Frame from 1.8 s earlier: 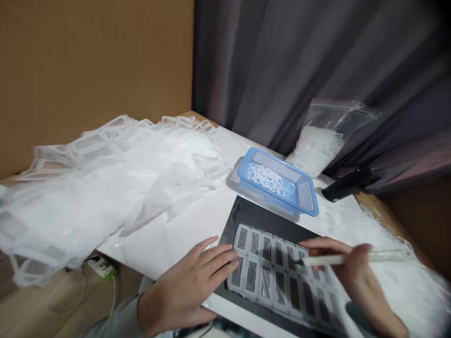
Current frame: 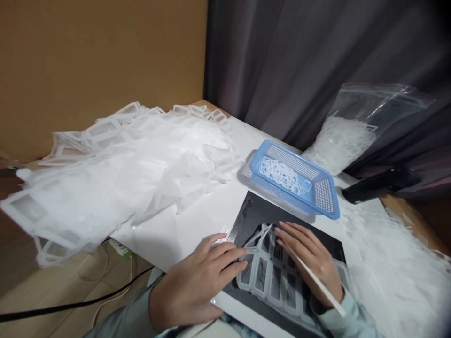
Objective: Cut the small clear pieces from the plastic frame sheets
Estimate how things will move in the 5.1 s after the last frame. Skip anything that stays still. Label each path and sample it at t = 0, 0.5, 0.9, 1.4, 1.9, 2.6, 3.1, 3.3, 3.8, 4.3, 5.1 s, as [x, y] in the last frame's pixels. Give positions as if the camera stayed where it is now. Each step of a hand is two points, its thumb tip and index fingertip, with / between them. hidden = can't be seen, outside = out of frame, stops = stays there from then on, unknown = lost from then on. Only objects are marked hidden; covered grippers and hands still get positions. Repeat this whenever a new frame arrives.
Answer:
translucent plastic frame sheet: [288, 277] [288, 277] [291, 277] [293, 285] [298, 290] [296, 283] stops
slim metal hand tool: [310, 272] [309, 265] [298, 268] [324, 265] [340, 265] [307, 271] [299, 298] [309, 292] [336, 260] [320, 277] [358, 260]
small clear rectangular piece: hidden hidden hidden hidden hidden hidden hidden [270, 240] [297, 230] stops
left hand: [231, 304]/[248, 266] [221, 296]/[248, 268] [221, 299]/[251, 264] [219, 301]/[251, 267] [219, 295]/[254, 268] [231, 300]/[264, 274] [230, 303]/[263, 275] [233, 303]/[263, 276] [231, 302]/[266, 281] [247, 312]/[280, 285] [249, 309]/[278, 289]
right hand: [283, 247]/[273, 233] [286, 243]/[278, 236] [272, 260]/[266, 259] [300, 241]/[289, 234] [312, 249]/[302, 250] [280, 265]/[274, 267] [273, 273]/[264, 272] [285, 260]/[275, 256] [308, 247]/[303, 253] [296, 270]/[292, 275] [329, 240]/[319, 236]

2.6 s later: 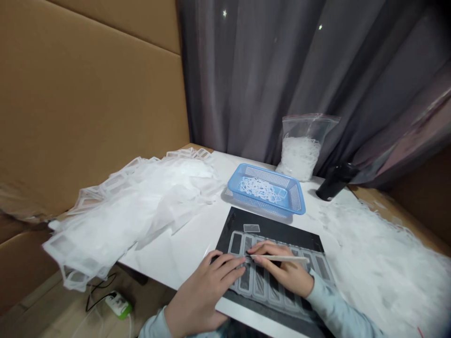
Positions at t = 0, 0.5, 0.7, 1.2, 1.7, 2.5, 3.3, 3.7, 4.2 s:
slim metal hand tool: [278, 258] [276, 284] [282, 275] [298, 243] [289, 260] [315, 240] [262, 281] [264, 288] [264, 287]
small clear rectangular piece: hidden hidden [250, 242] [270, 228] stops
small clear rectangular piece: hidden hidden hidden hidden hidden [288, 225] [283, 234] stops
left hand: [223, 303]/[248, 272] [222, 305]/[247, 273] [225, 304]/[247, 274] [223, 304]/[249, 277] [239, 312]/[263, 279] [239, 308]/[260, 281] [222, 310]/[225, 292] stops
right hand: [256, 258]/[254, 262] [253, 267]/[248, 269] [260, 253]/[254, 253] [276, 238]/[277, 246] [269, 259]/[269, 266] [291, 229]/[288, 230] [238, 286]/[236, 293] stops

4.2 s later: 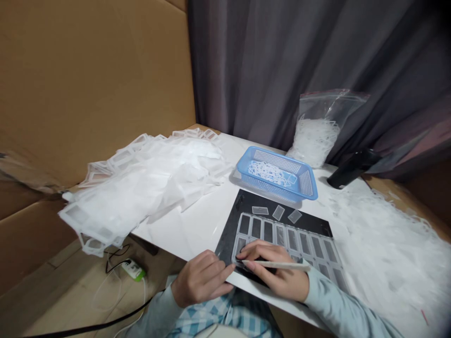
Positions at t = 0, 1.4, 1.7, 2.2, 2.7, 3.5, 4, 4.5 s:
slim metal hand tool: [275, 265] [295, 258] [323, 244] [288, 259] [289, 280] [327, 246] [300, 251] [304, 274]
small clear rectangular piece: hidden [257, 229] [291, 207] [270, 226] [270, 226] hidden hidden hidden
small clear rectangular piece: hidden hidden hidden hidden hidden [280, 211] [271, 213] [271, 213]
left hand: [233, 282]/[235, 266] [233, 283]/[234, 267] [234, 282]/[234, 268] [237, 275]/[249, 270] [239, 276]/[249, 268] [240, 275]/[249, 266] [252, 275]/[262, 270] [250, 274]/[261, 271]
right hand: [250, 264]/[248, 270] [271, 236]/[264, 235] [294, 222]/[287, 218] [263, 261]/[265, 270] [262, 272]/[260, 276] [303, 221]/[295, 215] [273, 252]/[280, 266] [274, 268]/[272, 278]

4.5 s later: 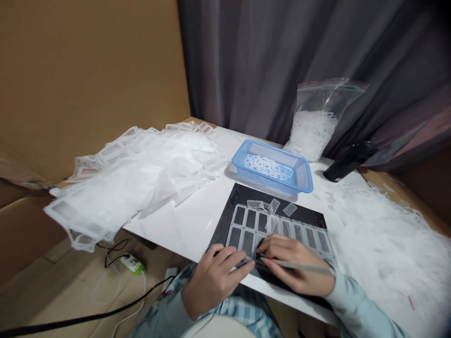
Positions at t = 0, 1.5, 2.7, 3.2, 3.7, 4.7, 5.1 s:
slim metal hand tool: [296, 266] [322, 294] [323, 298] [324, 299] [309, 317] [318, 250] [299, 230]
left hand: [243, 267]/[253, 264] [259, 277]/[268, 273] [257, 276]/[268, 272] [258, 275]/[269, 273] [258, 276]/[268, 272] [277, 297]/[276, 250] [271, 288]/[272, 249]
right hand: [266, 261]/[264, 270] [289, 279]/[279, 271] [288, 277]/[279, 276] [287, 279]/[280, 280] [282, 284]/[274, 285] [288, 244]/[285, 247] [279, 230]/[281, 237]

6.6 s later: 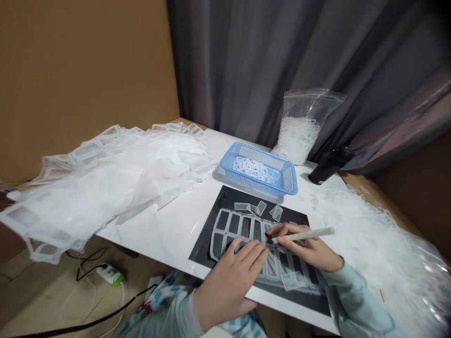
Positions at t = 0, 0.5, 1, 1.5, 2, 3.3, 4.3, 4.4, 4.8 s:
slim metal hand tool: [302, 236] [304, 237] [325, 230] [296, 253] [300, 263] [324, 232] [310, 243] [308, 245] [333, 225]
left hand: [266, 297]/[270, 254] [267, 295]/[271, 253] [263, 292]/[269, 264] [262, 284]/[267, 281] [263, 286]/[266, 281] [261, 284]/[265, 283] [257, 300]/[271, 265] stops
right hand: [279, 239]/[282, 245] [282, 230]/[276, 230] [295, 231]/[295, 238] [275, 264]/[281, 272] [274, 267]/[286, 276] [296, 231]/[304, 241] [285, 242]/[284, 246] [285, 242]/[284, 246] [307, 216]/[307, 219]

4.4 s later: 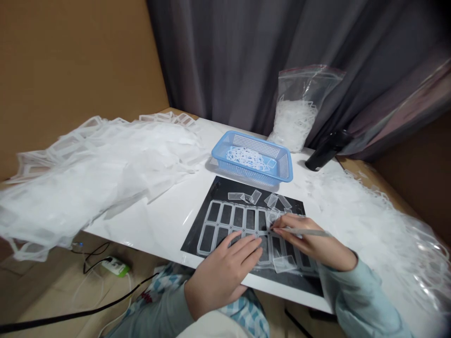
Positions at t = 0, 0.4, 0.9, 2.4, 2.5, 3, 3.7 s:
slim metal hand tool: [301, 231] [327, 210] [321, 217] [297, 239] [300, 240] [309, 250] [323, 220]
left hand: [251, 285]/[264, 252] [252, 283]/[264, 251] [250, 280]/[271, 266] [250, 278]/[273, 269] stops
right hand: [278, 229]/[277, 234] [301, 203]/[301, 205] [291, 223]/[298, 231] [279, 252]/[287, 259] [279, 251]/[290, 260] [282, 253]/[295, 257] [303, 214]/[313, 223]

